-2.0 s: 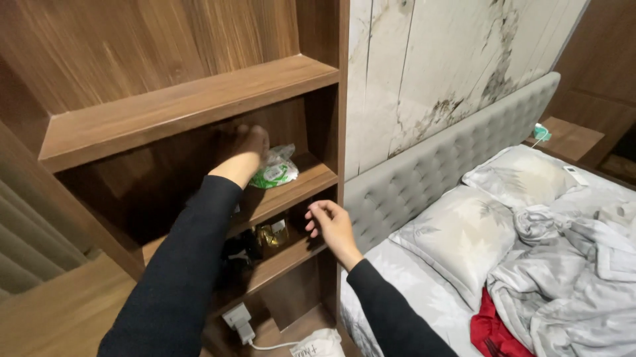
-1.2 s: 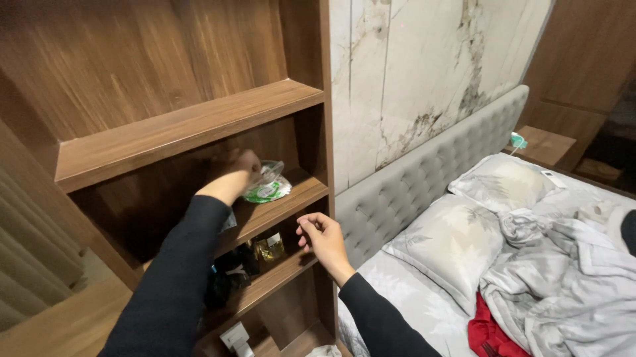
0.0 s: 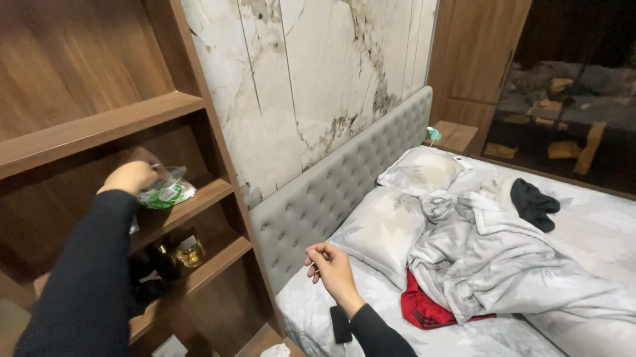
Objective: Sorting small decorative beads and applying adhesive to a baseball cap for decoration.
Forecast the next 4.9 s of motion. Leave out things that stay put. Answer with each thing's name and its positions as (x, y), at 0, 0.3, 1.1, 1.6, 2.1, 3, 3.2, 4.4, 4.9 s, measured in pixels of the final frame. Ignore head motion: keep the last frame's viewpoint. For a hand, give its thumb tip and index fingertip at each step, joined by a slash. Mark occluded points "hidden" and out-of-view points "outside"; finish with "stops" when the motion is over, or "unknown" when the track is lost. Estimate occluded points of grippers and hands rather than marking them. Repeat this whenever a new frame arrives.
wooden toothpicks: hidden hidden (376, 218) outside hidden hidden hidden hidden hidden
left hand: (163, 179)/(162, 176) (166, 186)/(156, 178) (373, 214)/(373, 211) outside unknown
right hand: (310, 250)/(306, 254) (318, 247)/(311, 249) (404, 224)/(391, 213) unknown

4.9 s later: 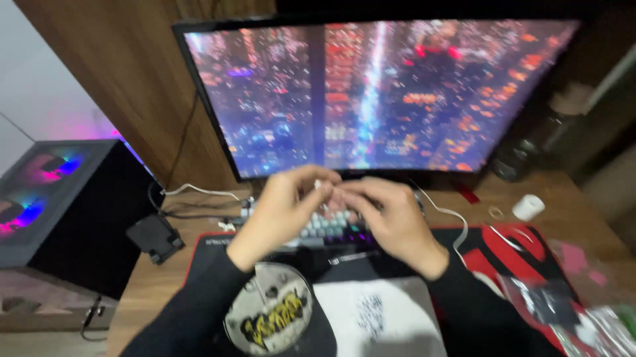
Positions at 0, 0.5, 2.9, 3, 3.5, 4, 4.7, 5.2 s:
black and cream baseball cap: (272, 315) (272, 315) (272, 315) (272, 315) (272, 315) (255, 314) (369, 332) outside
wooden toothpicks: (331, 187) (343, 250) outside outside (410, 321) hidden hidden hidden
left hand: (329, 185)/(340, 176) (339, 240)/(342, 213) unknown
right hand: (343, 191)/(334, 186) (359, 236)/(343, 229) (396, 342)/(379, 328) (401, 345)/(384, 327) (417, 306)/(412, 290) (382, 334)/(377, 319) (421, 330)/(406, 309) outside/(379, 335)

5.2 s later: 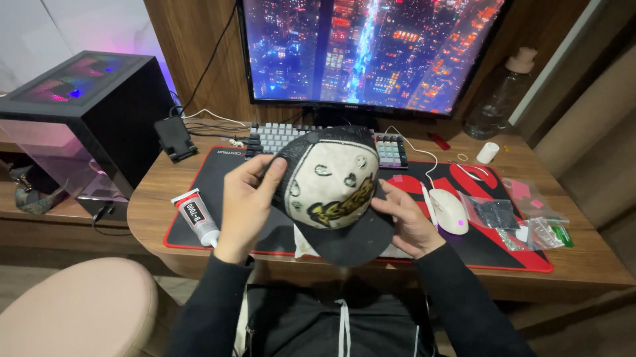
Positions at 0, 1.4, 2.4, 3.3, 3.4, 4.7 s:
black and cream baseball cap: (333, 190) hidden (243, 191) stops
B-7000 glue tube: (196, 216) (198, 214) (419, 174) (420, 219) (421, 217) (473, 201)
small white glue tube cap: (215, 243) hidden (356, 159) (342, 208) (343, 209) hidden
right hand: (368, 197)/(358, 180) (191, 218)/(218, 224) (403, 171)/(371, 160) (374, 216)/(359, 194) (375, 216)/(360, 193) (438, 183)/(419, 167)

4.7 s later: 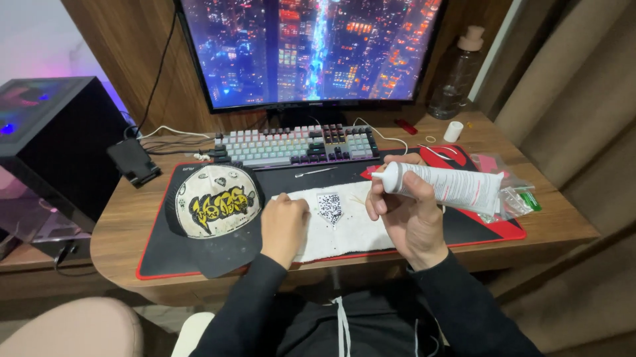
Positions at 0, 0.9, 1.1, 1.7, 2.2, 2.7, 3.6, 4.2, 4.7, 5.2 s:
black and cream baseball cap: (218, 210) (212, 219) (210, 225) (312, 267) (319, 278) (300, 286) (284, 289) stops
B-7000 glue tube: (442, 186) (413, 192) (410, 191) (475, 196) (483, 217) (477, 228) (472, 241) stops
left hand: (303, 214)/(304, 211) (186, 178)/(185, 186) (192, 190)/(195, 186) (318, 202)/(312, 205) (345, 206)/(345, 221) (343, 209)/(346, 221) (330, 200)/(327, 224) stops
right hand: (408, 172)/(388, 158) (371, 193)/(358, 185) (363, 194)/(356, 190) (416, 208)/(396, 206) (395, 228)/(392, 212) (379, 242)/(391, 221) (371, 255)/(379, 220) (377, 250)/(386, 225) (378, 247)/(395, 229) (379, 248)/(391, 230)

